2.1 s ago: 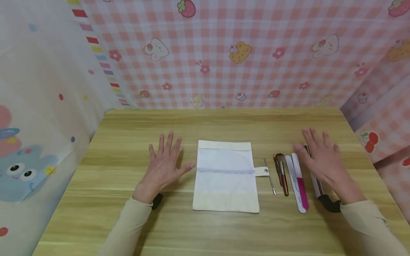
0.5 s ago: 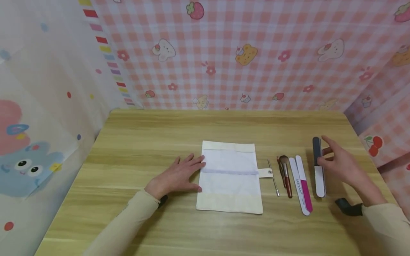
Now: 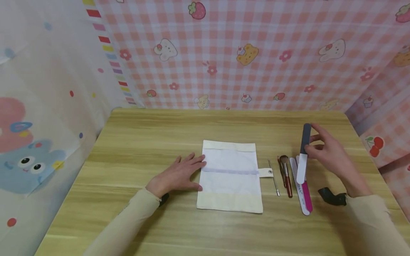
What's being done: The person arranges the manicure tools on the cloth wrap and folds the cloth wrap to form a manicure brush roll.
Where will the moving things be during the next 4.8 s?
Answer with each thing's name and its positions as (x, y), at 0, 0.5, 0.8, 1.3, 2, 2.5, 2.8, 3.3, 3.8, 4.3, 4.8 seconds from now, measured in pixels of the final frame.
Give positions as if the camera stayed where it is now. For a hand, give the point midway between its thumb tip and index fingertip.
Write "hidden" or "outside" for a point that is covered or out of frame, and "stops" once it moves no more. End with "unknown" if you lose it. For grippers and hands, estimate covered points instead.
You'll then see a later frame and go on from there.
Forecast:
navy and white nail buffer: (304, 154) (281, 145) (268, 141) (247, 138) (224, 139) (213, 141) (211, 143) (210, 150) (209, 156) stops
right hand: (301, 134) (281, 126) (268, 122) (249, 118) (226, 119) (217, 122) (214, 125) (211, 131) (210, 136) stops

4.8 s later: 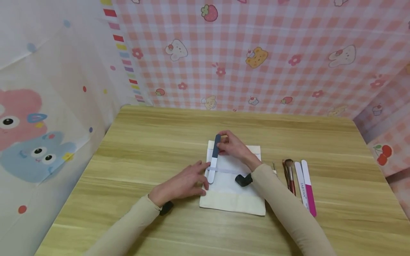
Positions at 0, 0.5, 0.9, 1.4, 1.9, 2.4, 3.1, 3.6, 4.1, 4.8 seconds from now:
navy and white nail buffer: (214, 158) (214, 160) (214, 165) (213, 169) (212, 175) stops
left hand: (205, 189) (205, 189) (205, 188) (205, 188) (205, 187) (207, 182) (215, 171) (219, 172) stops
right hand: (216, 139) (215, 140) (214, 144) (213, 147) (213, 149) (217, 142) (242, 136) (271, 140) (295, 148) (305, 163)

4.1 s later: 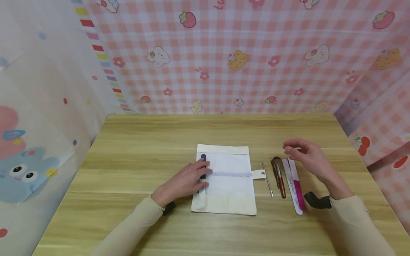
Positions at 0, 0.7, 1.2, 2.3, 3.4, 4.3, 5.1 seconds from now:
pink, white and gray nail file: (297, 183) (297, 183) (297, 183) (301, 182) (296, 163) (275, 149) (252, 144)
right hand: (280, 145) (291, 160) (288, 167) (292, 167) (293, 149) (274, 135) (251, 130)

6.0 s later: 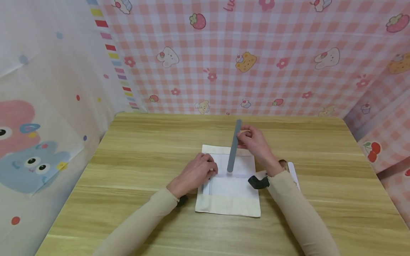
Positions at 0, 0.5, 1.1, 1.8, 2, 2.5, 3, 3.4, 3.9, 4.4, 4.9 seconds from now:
pink, white and gray nail file: (234, 146) (229, 148) (223, 149) (219, 160) (220, 161) (219, 168) (219, 172) (219, 174) (219, 176) (219, 180) (219, 180)
right hand: (236, 131) (232, 127) (225, 130) (220, 139) (220, 141) (219, 146) (219, 148) (218, 150) (218, 154) (217, 153) (228, 147)

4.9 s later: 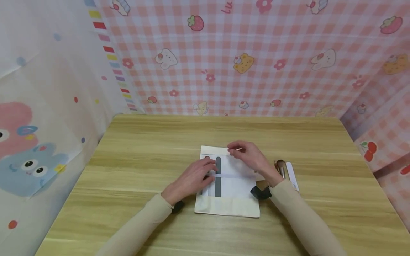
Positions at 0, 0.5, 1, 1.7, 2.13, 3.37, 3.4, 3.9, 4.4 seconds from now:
white nail file with lettering: (294, 183) (294, 183) (294, 183) (294, 183) (294, 183) (300, 190) (301, 190) (305, 188) (308, 180)
right hand: (227, 148) (247, 145) (270, 148) (290, 157) (289, 165) (288, 171) (289, 171) (296, 169) (301, 159)

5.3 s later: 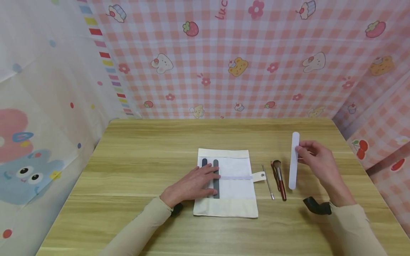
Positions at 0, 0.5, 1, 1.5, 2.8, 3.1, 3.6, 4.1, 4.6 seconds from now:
white nail file with lettering: (294, 161) (286, 154) (276, 148) (263, 146) (239, 142) (236, 143) (232, 145) (229, 148) (228, 151)
right hand: (292, 145) (285, 138) (276, 134) (264, 132) (241, 128) (238, 127) (233, 125) (230, 128) (228, 131)

